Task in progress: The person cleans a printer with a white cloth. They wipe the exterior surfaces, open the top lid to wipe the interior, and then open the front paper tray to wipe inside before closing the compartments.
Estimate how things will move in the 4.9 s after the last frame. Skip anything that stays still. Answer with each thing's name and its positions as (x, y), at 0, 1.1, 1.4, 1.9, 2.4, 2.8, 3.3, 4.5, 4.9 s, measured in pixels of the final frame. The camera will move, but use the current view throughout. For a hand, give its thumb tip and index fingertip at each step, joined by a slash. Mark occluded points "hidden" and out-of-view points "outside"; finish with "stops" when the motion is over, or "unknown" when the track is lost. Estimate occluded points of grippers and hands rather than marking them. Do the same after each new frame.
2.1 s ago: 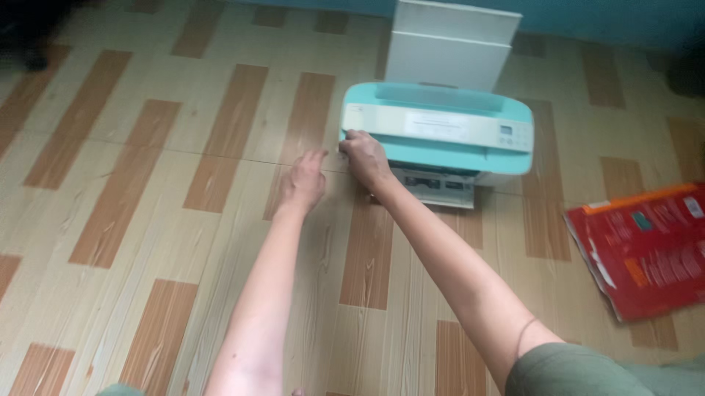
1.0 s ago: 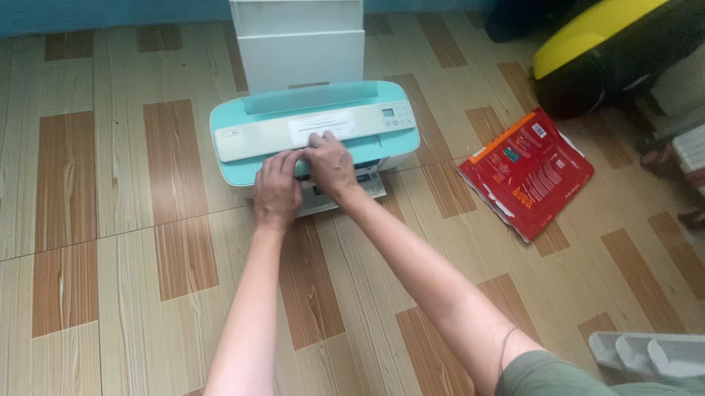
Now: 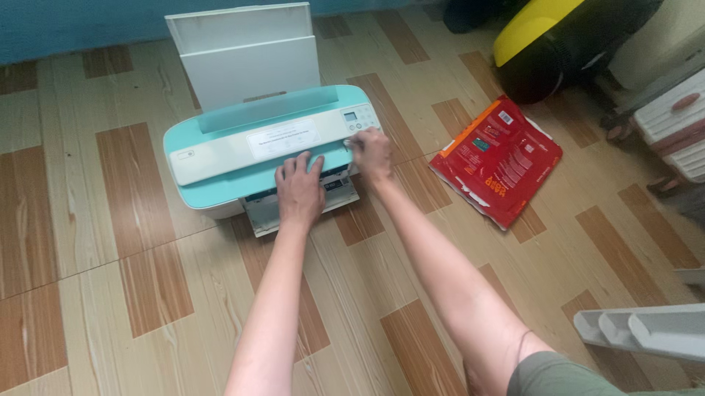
small crumpled white cloth: (349, 144) (335, 124) (287, 133) (220, 148) hidden hidden hidden (246, 172) (250, 169)
left hand: (316, 186)/(320, 157) (253, 168)/(238, 145) (225, 172)/(192, 153) (203, 179)/(177, 166) (202, 177)/(172, 170) (199, 177)/(171, 171) (200, 177)/(173, 170) (219, 179)/(197, 159) (222, 180)/(181, 168)
right hand: (351, 143)/(351, 143) (337, 124)/(333, 123) (296, 131)/(289, 131) (229, 145)/(222, 146) (195, 140)/(188, 139) (186, 141)/(183, 143) (223, 135)/(218, 137) (249, 170)/(241, 170) (255, 166)/(249, 166)

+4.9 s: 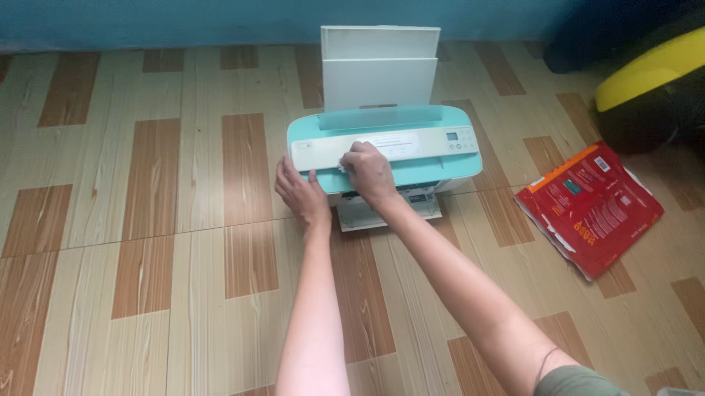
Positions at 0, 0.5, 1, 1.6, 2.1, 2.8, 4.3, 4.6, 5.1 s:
small crumpled white cloth: (344, 166) (357, 170) (352, 175) (424, 178) (461, 174) (470, 153) (475, 158) (471, 167) (446, 181)
left hand: (314, 171)/(285, 154) (315, 174)/(284, 158) (332, 195)/(309, 174) (393, 212)/(394, 183) (408, 212)/(417, 184) (441, 191)/(449, 166) (443, 169)/(452, 161) (439, 171)/(450, 162) (436, 176)/(447, 166)
right hand: (348, 164)/(343, 163) (363, 168)/(358, 169) (371, 192)/(356, 174) (428, 177)/(425, 176) (465, 173)/(464, 170) (475, 151)/(479, 146) (474, 158)/(477, 158) (474, 166)/(475, 164) (447, 185)/(449, 181)

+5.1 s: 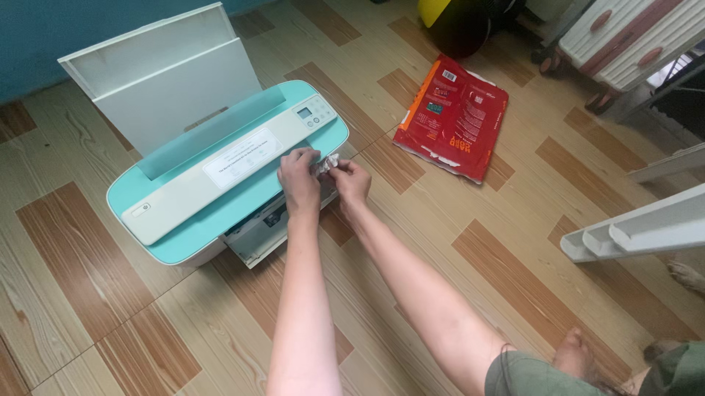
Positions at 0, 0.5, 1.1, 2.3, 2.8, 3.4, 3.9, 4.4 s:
small crumpled white cloth: (328, 164) (322, 163) (304, 157) (277, 198) (344, 196) (326, 198) (304, 189) (320, 159)
left hand: (312, 168)/(318, 154) (312, 167)/(317, 155) (296, 184)/(296, 178) (197, 257)/(197, 244) (214, 265)/(177, 261) (220, 258)/(218, 257) (217, 238)/(205, 228) (241, 228)/(239, 209)
right hand: (331, 168)/(331, 163) (327, 168)/(326, 164) (311, 158)/(313, 158) (277, 193)/(281, 196) (344, 199)/(340, 193) (327, 201)/(318, 199) (305, 193)/(293, 189) (322, 160)/(314, 154)

